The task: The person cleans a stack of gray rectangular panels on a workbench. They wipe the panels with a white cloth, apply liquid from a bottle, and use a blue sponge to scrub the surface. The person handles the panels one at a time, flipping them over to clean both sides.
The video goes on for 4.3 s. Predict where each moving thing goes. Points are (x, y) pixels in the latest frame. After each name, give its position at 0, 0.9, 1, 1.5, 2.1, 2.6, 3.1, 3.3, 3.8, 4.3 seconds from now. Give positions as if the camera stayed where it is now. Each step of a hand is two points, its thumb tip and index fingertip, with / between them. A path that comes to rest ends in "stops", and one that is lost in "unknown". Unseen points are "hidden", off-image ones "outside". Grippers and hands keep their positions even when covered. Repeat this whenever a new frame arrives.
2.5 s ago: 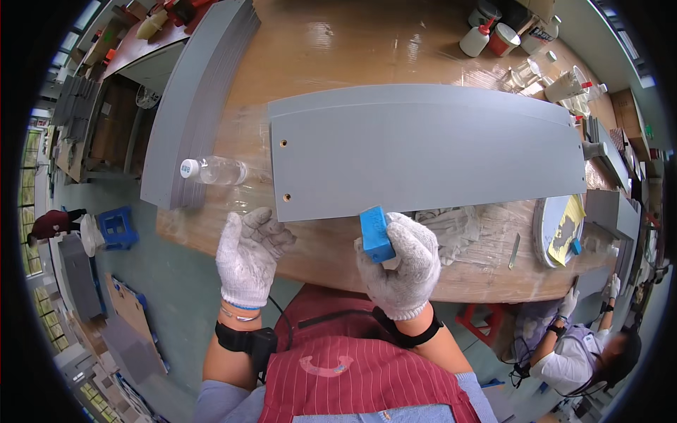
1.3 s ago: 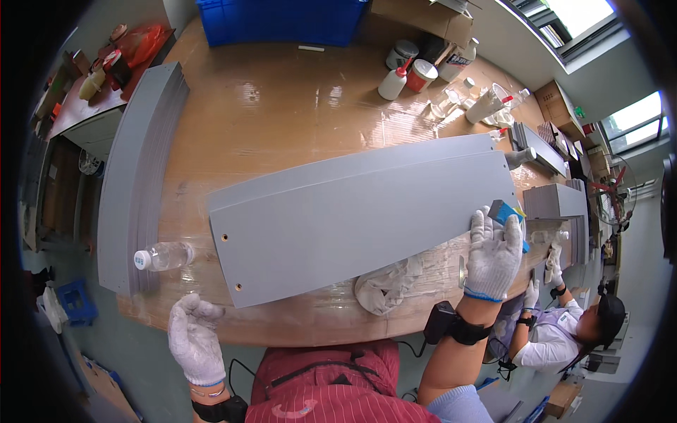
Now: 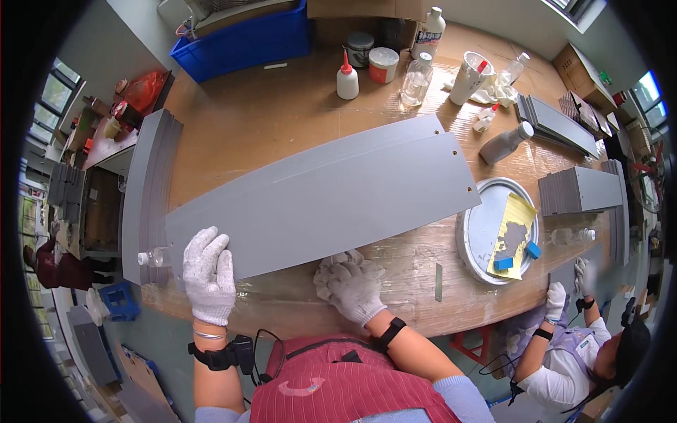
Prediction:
white cloth: (336, 273) (240, 193) (230, 196) (225, 233) (395, 157) (499, 154) (438, 234) (377, 270) (403, 271) (403, 271)
gray rectangular panel: (333, 206) (333, 206) (333, 206) (333, 206) (333, 206) (333, 206) (322, 205) (317, 207) (348, 209) (295, 192)
left hand: (223, 254)/(223, 241) (194, 259)/(180, 237) (194, 259)/(180, 237) (194, 258)/(182, 235) (178, 264)/(170, 243) (172, 262)/(165, 243) (176, 259)/(169, 240) (180, 260)/(171, 242) (185, 274)/(173, 244) (169, 279)/(179, 247)
right hand: (329, 297)/(326, 280) (240, 196)/(237, 175) (227, 202)/(223, 184) (222, 214)/(229, 185) (376, 167)/(384, 143) (495, 148)/(496, 138) (442, 225)/(443, 217) (365, 274)/(373, 255) (308, 245)/(297, 261) (159, 289)/(150, 252)

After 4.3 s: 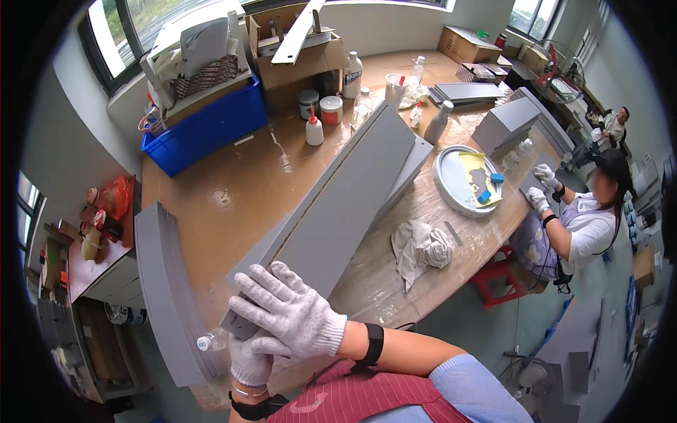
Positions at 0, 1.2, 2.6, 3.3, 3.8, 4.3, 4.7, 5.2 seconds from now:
gray rectangular panel: (333, 206) (128, 313) (153, 327) (200, 230) stops
small metal scraper blade: (454, 233) (454, 233) (454, 233) (454, 233) (454, 233) (454, 233) (447, 225) (459, 211)
left hand: (262, 325)/(253, 295) (179, 395)/(179, 387) (187, 377)/(206, 381) (176, 391)/(185, 395) (204, 353)/(207, 352) (240, 302)/(220, 282) (227, 292)/(205, 287) (230, 306)/(208, 298)
right hand: (258, 337)/(240, 297) (391, 248)/(387, 240) (393, 252)/(390, 244) (400, 264)/(396, 259) (390, 281)/(390, 276) (448, 234)/(451, 234) (443, 236)/(444, 235) (453, 225)/(454, 221)

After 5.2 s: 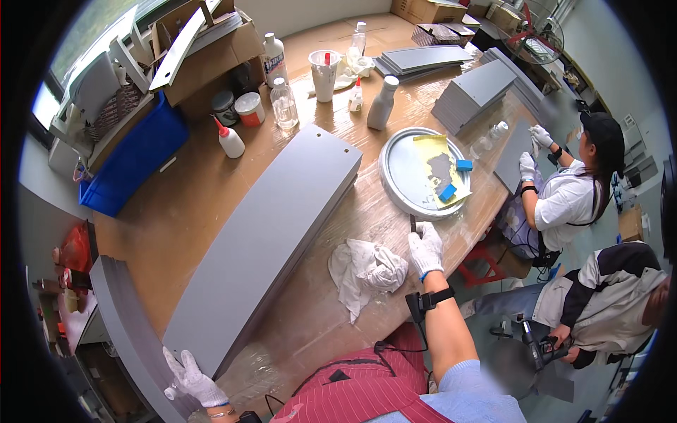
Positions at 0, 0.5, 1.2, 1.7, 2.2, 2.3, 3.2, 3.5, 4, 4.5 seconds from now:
gray rectangular panel: (254, 245) (254, 245) (249, 272) (275, 257) (274, 260) (272, 261) (276, 251) (274, 250) (271, 250) (275, 235)
small metal scraper blade: (414, 224) (339, 123) (241, 199) (155, 327) hidden hidden hidden hidden (169, 373) (152, 351)
left hand: (183, 356)/(165, 348) (186, 352)/(172, 346) (210, 365)/(187, 354) (242, 372)/(193, 346) (239, 370)/(193, 344) (233, 374)/(192, 342) (230, 375)/(201, 344) (230, 375)/(201, 345) (231, 375)/(202, 345) (237, 374)/(197, 346)
right hand: (409, 233)/(412, 227) (345, 140)/(348, 128) (271, 203)/(267, 188) (204, 321)/(185, 312) (216, 352)/(196, 348) (209, 354)/(188, 348) (210, 349)/(192, 348) (217, 353)/(199, 352) (212, 356)/(193, 354) (194, 336)/(175, 334)

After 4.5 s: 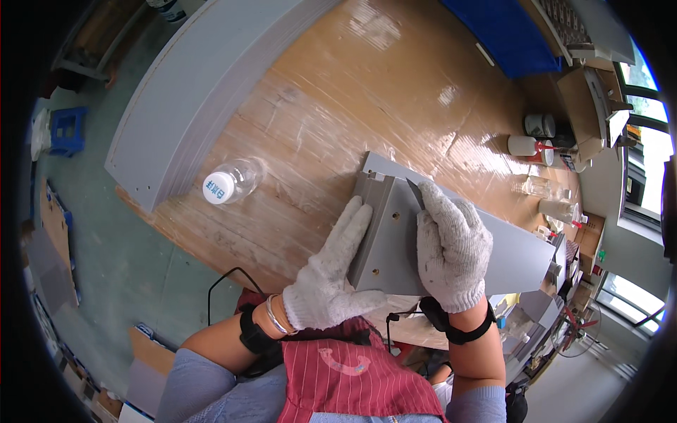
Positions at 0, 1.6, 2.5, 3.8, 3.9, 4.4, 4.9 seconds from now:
gray rectangular panel: (489, 245) (465, 241) (471, 247) (469, 250) (461, 248) (457, 250) (466, 254)
small metal scraper blade: (415, 192) hidden (405, 191) (407, 191) (469, 204) (500, 234) (514, 237)
left hand: (381, 300)/(363, 207) (372, 301)/(357, 204) (373, 271)/(363, 188) (373, 270)/(358, 185) (371, 269)/(356, 185) (362, 259)/(351, 185) (293, 209)/(332, 173)
right hand: (414, 225)/(408, 193) (396, 288)/(384, 267) (403, 227)/(415, 192) (417, 226)/(425, 196) (471, 227)/(480, 206) (497, 250)/(508, 235) (358, 307)/(354, 283)

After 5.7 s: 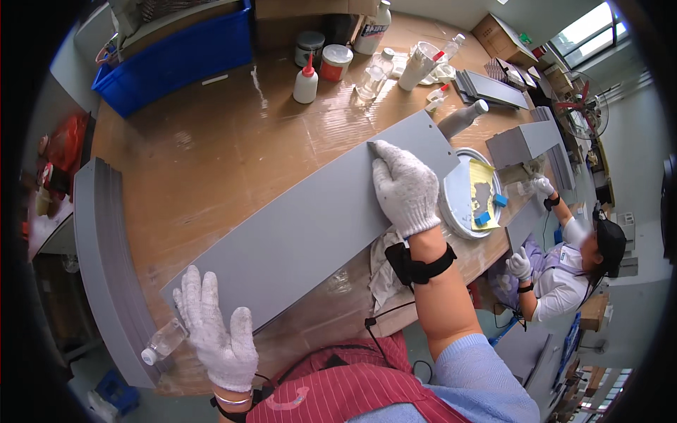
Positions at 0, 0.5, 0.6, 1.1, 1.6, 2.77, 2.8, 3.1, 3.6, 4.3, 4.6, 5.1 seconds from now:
white cloth: (385, 270) (385, 270) (385, 270) (385, 270) (385, 270) (385, 270) (385, 270) (385, 270) (411, 257) (360, 262) (306, 208) (443, 240)
gray rectangular panel: (315, 224) (332, 195) (331, 192) (318, 214) (323, 213) (317, 222) stops
small metal scraper blade: (372, 150) (380, 144) (382, 142) (388, 137) (457, 156) (463, 169) (466, 170) (457, 167) (435, 187) stops
clear plastic bottle with white cap: (166, 341) (166, 341) (166, 341) (166, 341) (166, 341) (166, 341) (166, 341) (166, 341) (166, 341) (165, 338) (157, 334) (194, 368)
left hand: (240, 311)/(209, 275) (236, 265)/(209, 235) (235, 272)/(207, 244) (232, 283)/(203, 257) (232, 286)/(206, 260) (235, 288)/(209, 263) (235, 287)/(208, 262) (227, 289)/(204, 264) (174, 350)/(154, 338) (166, 334)/(151, 336) (159, 328)/(144, 324) (232, 385)/(172, 323)
right hand: (383, 161)/(383, 145) (318, 207)/(308, 185) (325, 193)/(317, 173) (415, 143)/(411, 131) (463, 163)/(463, 152) (466, 171)/(464, 162) (468, 173)/(467, 163) (460, 176)/(459, 167) (411, 261)/(416, 230) (391, 274)/(375, 247) (331, 225)/(323, 205) (443, 242)/(440, 238)

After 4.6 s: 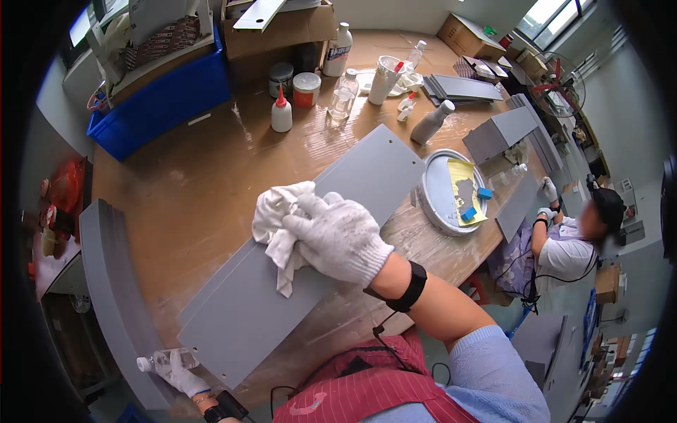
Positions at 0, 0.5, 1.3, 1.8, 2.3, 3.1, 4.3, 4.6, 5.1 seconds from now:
white cloth: (282, 224) (433, 235) (426, 261) (423, 263) (422, 263) (469, 232) (398, 131) (387, 126) (390, 124)
clear plastic bottle with white cap: (169, 361) (218, 364) (372, 180) (191, 288) (164, 376) (179, 370) stops
left hand: (171, 355)/(156, 352) (230, 382)/(177, 331) (351, 203)/(337, 179) (190, 302)/(165, 260) (170, 362)/(161, 358) (180, 391)/(152, 390) (333, 286)/(286, 252) stops
right hand: (311, 239)/(301, 221) (428, 243)/(425, 239) (412, 277)/(411, 263) (406, 279)/(410, 262) (405, 272)/(407, 258) (446, 235)/(445, 223) (382, 158)/(377, 140) (378, 142)/(374, 130) (384, 141)/(383, 134)

